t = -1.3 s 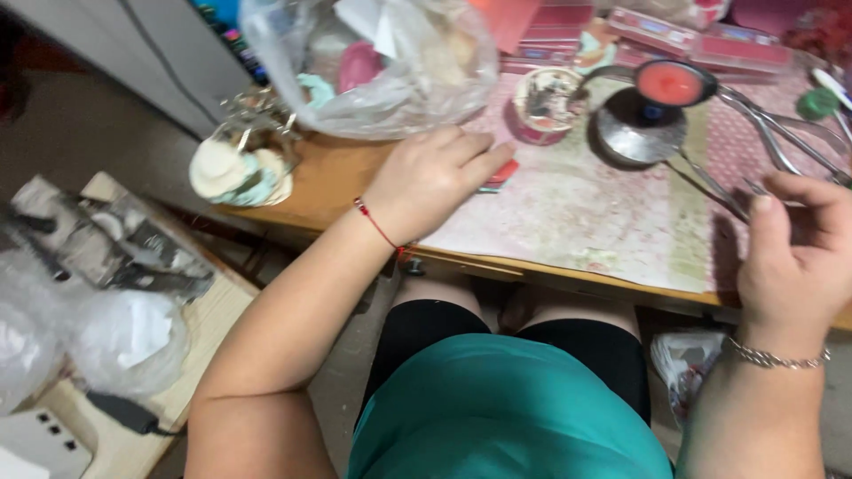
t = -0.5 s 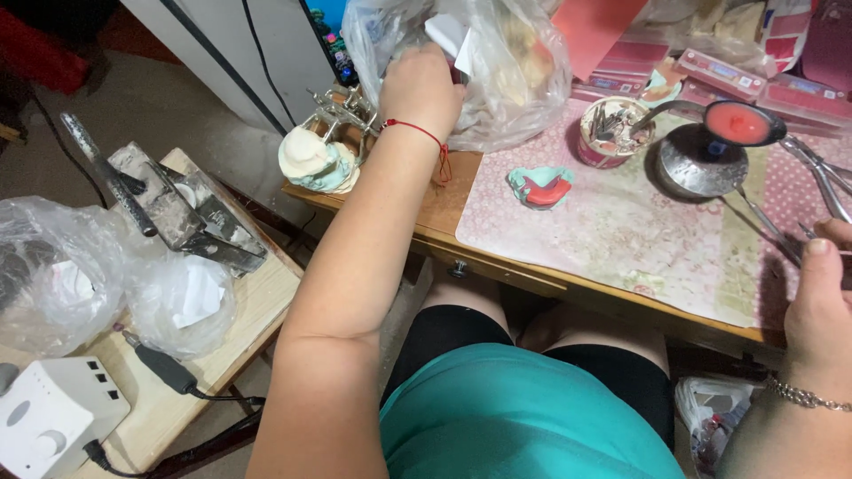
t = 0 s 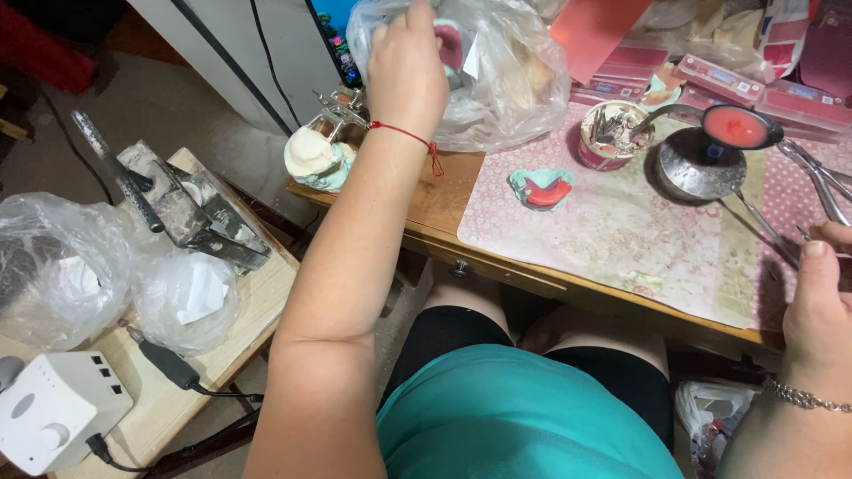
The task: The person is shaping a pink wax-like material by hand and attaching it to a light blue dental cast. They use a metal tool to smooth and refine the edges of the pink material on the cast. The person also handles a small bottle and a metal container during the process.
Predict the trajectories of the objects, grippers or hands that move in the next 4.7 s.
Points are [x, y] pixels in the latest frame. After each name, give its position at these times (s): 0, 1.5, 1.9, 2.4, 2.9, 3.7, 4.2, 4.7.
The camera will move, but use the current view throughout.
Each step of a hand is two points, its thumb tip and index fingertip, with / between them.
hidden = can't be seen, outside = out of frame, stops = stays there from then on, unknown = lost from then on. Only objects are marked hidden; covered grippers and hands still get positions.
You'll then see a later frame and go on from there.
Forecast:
pink wax base plate: [447, 47] [494, 170] [482, 173] [491, 172] [506, 164] [529, 153] [534, 154] [537, 153]
light blue dental cast: [451, 32] [508, 153] [492, 159] [500, 161] [517, 154] [542, 149] [549, 154] [549, 156]
slim metal carving tool: [820, 243] [798, 245] stops
left hand: [427, 40]/[429, 28] [501, 196]/[491, 121] [476, 196]/[479, 133] [483, 198]/[488, 139] [504, 194]/[511, 126] [509, 186]/[517, 140] [509, 186]/[523, 158] [513, 181]/[515, 174]
right hand: [820, 246]/[821, 229] [528, 144]/[490, 118] [506, 160]/[484, 125] [515, 165]/[493, 126] [532, 150]/[503, 126] [553, 149]/[548, 119] [560, 164]/[556, 125] [529, 186]/[561, 127]

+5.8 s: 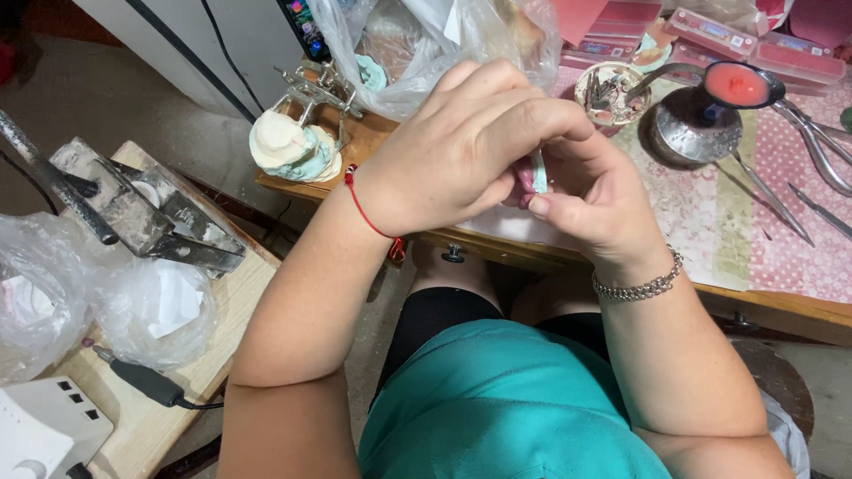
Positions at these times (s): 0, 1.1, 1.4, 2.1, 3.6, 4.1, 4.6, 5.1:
pink wax base plate: [524, 177] [543, 139] [537, 139] [544, 146] [568, 129] [574, 123] [572, 129] [571, 130]
light blue dental cast: [539, 170] [564, 129] [558, 132] [562, 139] [586, 131] stops
left hand: [503, 162]/[574, 122] [519, 165]/[554, 97] [545, 175]/[565, 101] [542, 179]/[558, 120] [536, 156]/[560, 124] [553, 158]/[557, 143] [551, 157]/[545, 160] [546, 167]/[540, 170]
right hand: [533, 199]/[525, 132] [557, 162]/[545, 90] [557, 162]/[549, 90] [553, 172]/[553, 96] [563, 160]/[588, 95] [563, 168]/[595, 98] [561, 168]/[600, 103] [557, 177]/[600, 103]

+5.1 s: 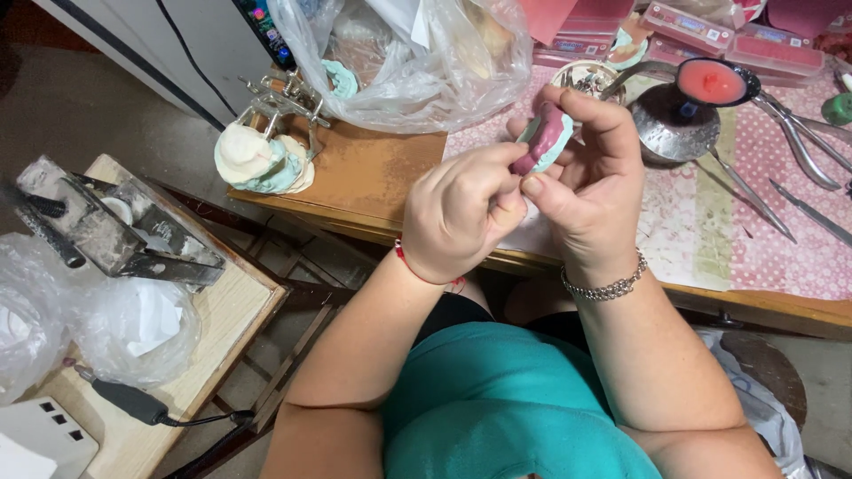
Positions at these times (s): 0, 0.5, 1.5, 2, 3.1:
pink wax base plate: [539, 137] [530, 141] [470, 114] [360, 167] [365, 400]
light blue dental cast: [554, 142] [542, 151] [545, 130] [496, 140] [358, 229]
left hand: [515, 175]/[509, 180] [508, 171]/[508, 140] [440, 141]/[417, 121] [334, 185]/[331, 143] [371, 478]/[375, 441]
right hand: [528, 185]/[568, 108] [509, 179]/[568, 119] [514, 177]/[591, 93] [487, 174]/[524, 124] [350, 374]/[354, 384]

